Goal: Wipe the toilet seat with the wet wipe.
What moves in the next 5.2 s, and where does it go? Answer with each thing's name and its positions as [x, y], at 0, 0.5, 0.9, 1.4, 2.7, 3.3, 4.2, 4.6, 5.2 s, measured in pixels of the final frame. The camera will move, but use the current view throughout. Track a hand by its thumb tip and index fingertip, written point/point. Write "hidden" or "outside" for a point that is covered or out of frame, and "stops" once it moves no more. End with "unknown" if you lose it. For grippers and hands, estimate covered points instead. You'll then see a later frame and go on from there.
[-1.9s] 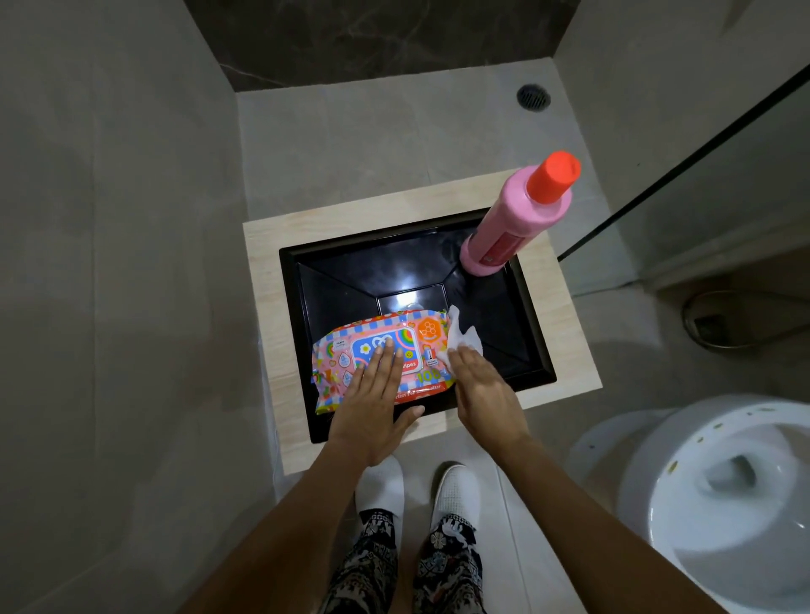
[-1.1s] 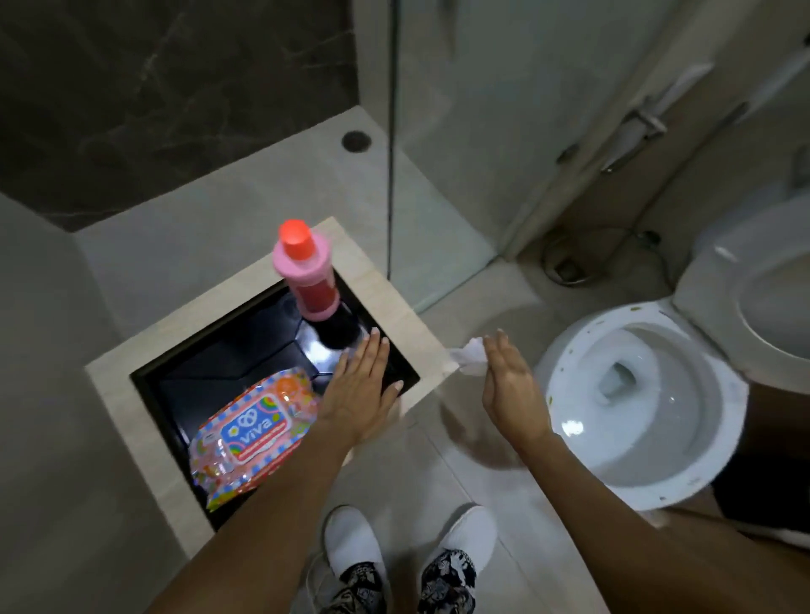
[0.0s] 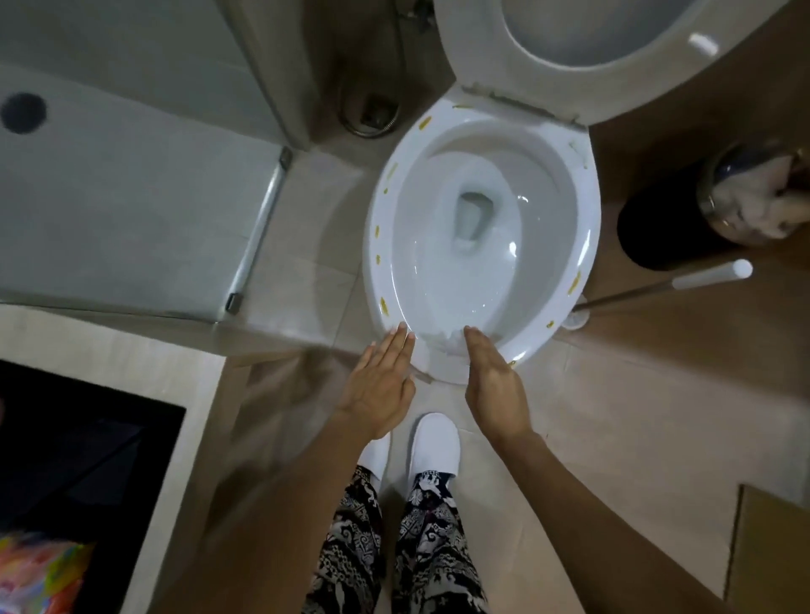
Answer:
white wet wipe: [454, 343] [462, 350] [454, 354] [464, 357] [482, 365] [512, 357] [554, 314] [529, 338] [550, 322]
left hand: [408, 370]/[410, 326] [416, 368]/[421, 328] [421, 357]/[424, 320] [427, 353]/[425, 315] [429, 356]/[427, 317] [449, 355]/[446, 317] [470, 354]/[469, 315] stops
right hand: [484, 376]/[470, 335] [447, 396]/[452, 367] [439, 390]/[448, 358] [452, 393]/[456, 361] [454, 399]/[467, 364] [486, 389]/[496, 353] [538, 340]/[544, 310] [513, 365]/[514, 336] [533, 348]/[541, 317]

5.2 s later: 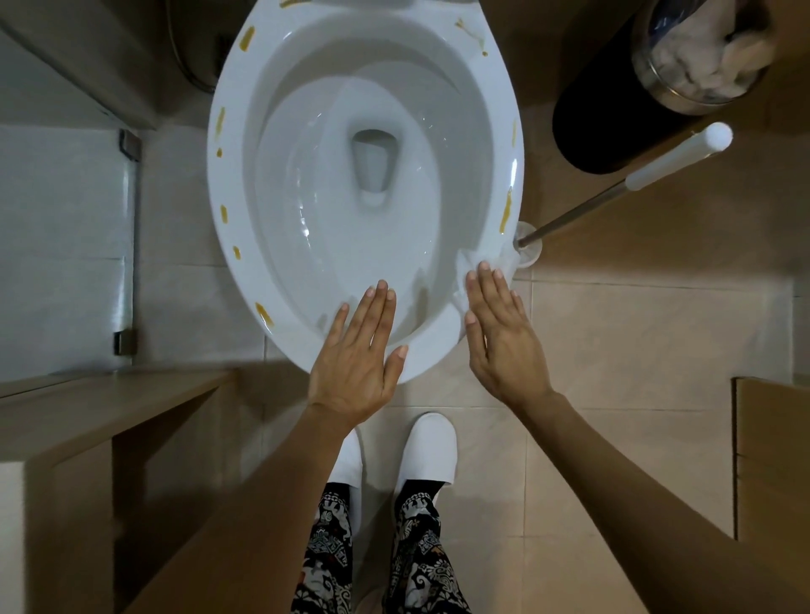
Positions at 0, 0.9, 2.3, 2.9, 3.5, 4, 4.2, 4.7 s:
white wet wipe: [486, 275] [507, 212] [509, 185] [508, 164] [511, 141] [509, 122] [504, 108] [490, 67]
left hand: [399, 339]/[384, 292] [398, 342]/[383, 295] [457, 324]/[474, 280] stops
right hand: [472, 314]/[475, 271] [495, 245]/[499, 207] [500, 224]/[500, 186] [499, 199]/[501, 161] [498, 173]/[501, 136] [489, 155]/[497, 114] [488, 143]/[496, 101] [481, 96]/[485, 52]

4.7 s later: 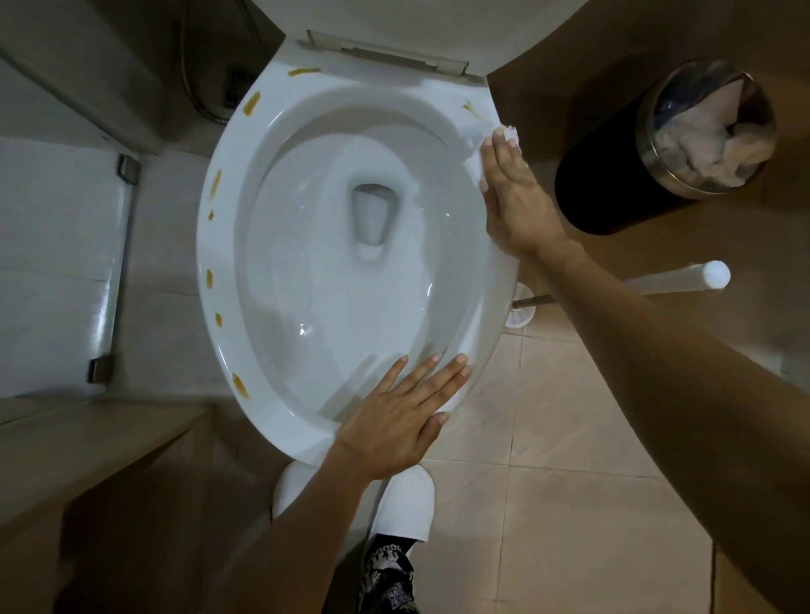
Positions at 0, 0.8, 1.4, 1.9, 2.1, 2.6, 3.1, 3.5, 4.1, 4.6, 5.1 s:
white wet wipe: [495, 152] [476, 120] [479, 121] [469, 114] [474, 119] [441, 103] [491, 157] [489, 155] [499, 269] [505, 229] [487, 310]
left hand: [442, 408]/[461, 364] [443, 409]/[462, 365] [442, 409]/[462, 363] [443, 410]/[463, 363] [443, 410]/[463, 363] [444, 409]/[463, 364] [441, 410]/[461, 365] [442, 409]/[461, 364] [443, 411]/[463, 365] [443, 412]/[462, 366] [387, 427]/[390, 376]
right hand: [483, 179]/[491, 136] [475, 160]/[464, 113] [459, 161]/[462, 117] [469, 154]/[455, 106] [489, 166]/[464, 112] [469, 146]/[422, 90] [489, 201]/[480, 154] [492, 193]/[483, 146] [502, 318]/[489, 271] [502, 268]/[494, 223] [481, 353]/[476, 308]

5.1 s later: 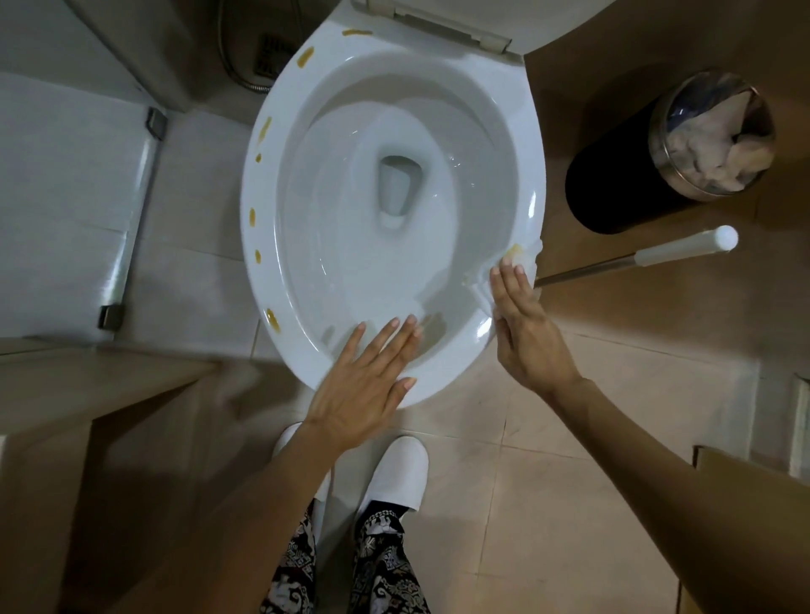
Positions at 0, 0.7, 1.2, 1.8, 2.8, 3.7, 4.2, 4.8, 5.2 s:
white wet wipe: [508, 272] [457, 333] [435, 347] [495, 282] [506, 218] [512, 155] [508, 142] [498, 123] [452, 94]
left hand: [408, 371]/[411, 327] [372, 372]/[359, 322] [373, 373]/[359, 323] [381, 386]/[394, 341] [379, 381]/[388, 335] stops
right hand: [499, 312]/[497, 271] [458, 366]/[437, 345] [444, 377]/[422, 357] [491, 304]/[481, 294] [492, 252]/[494, 230] [507, 177]/[492, 158] [503, 169]/[486, 142] [505, 151]/[478, 119] [473, 119]/[426, 93]

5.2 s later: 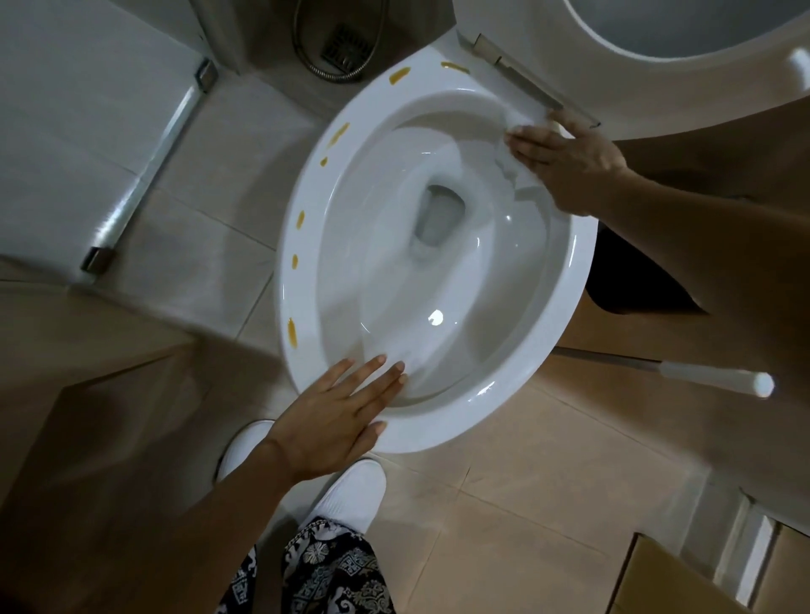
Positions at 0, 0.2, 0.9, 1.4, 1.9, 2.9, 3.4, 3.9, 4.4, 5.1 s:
white wet wipe: [526, 153] [522, 146] [515, 139] [566, 214] [530, 330] [434, 404] [383, 419] [383, 421] [363, 414] [322, 383]
left hand: [380, 419]/[396, 372] [380, 419]/[396, 372] [381, 420]/[396, 371] [378, 421]/[394, 370] [379, 418]/[391, 369] [371, 420]/[375, 363] [343, 423]/[349, 370] [404, 453]/[414, 400] [404, 449]/[411, 400] [372, 409]/[357, 363]
right hand: [538, 183]/[501, 144] [539, 177]/[503, 136] [549, 163]/[512, 126] [561, 238]/[549, 204] [517, 361]/[511, 337] [442, 445]/[440, 397] [370, 459]/[380, 408] [491, 363]/[521, 337] [508, 323]/[553, 304] [503, 326]/[554, 302]

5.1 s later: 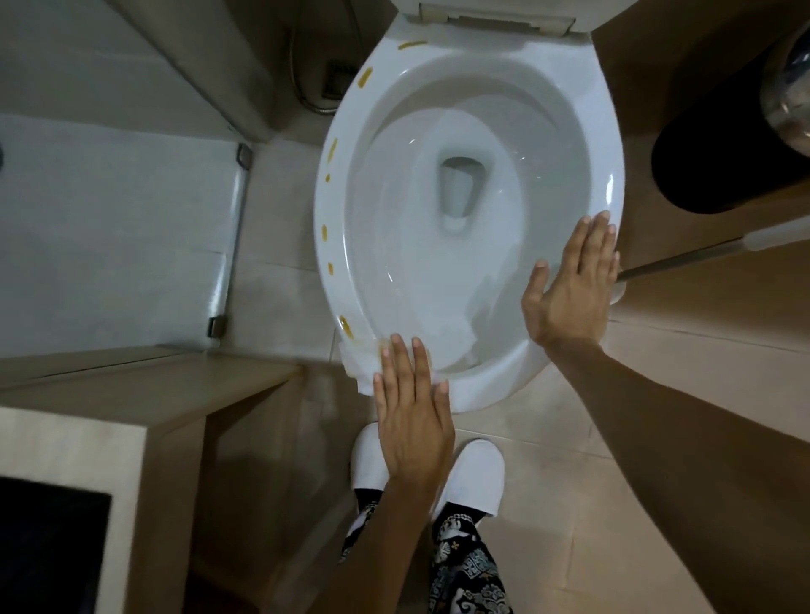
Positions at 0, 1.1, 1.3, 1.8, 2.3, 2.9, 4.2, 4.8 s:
white wet wipe: [385, 363] [346, 307] [358, 340] [341, 284] [340, 255] [338, 253] [336, 222] [339, 168]
left hand: [434, 375]/[412, 340] [381, 320]/[346, 290] [401, 358]/[368, 323] [378, 303]/[346, 267] [359, 279]/[333, 243] [356, 277]/[327, 238] [353, 249]/[329, 206] [348, 198]/[332, 155]

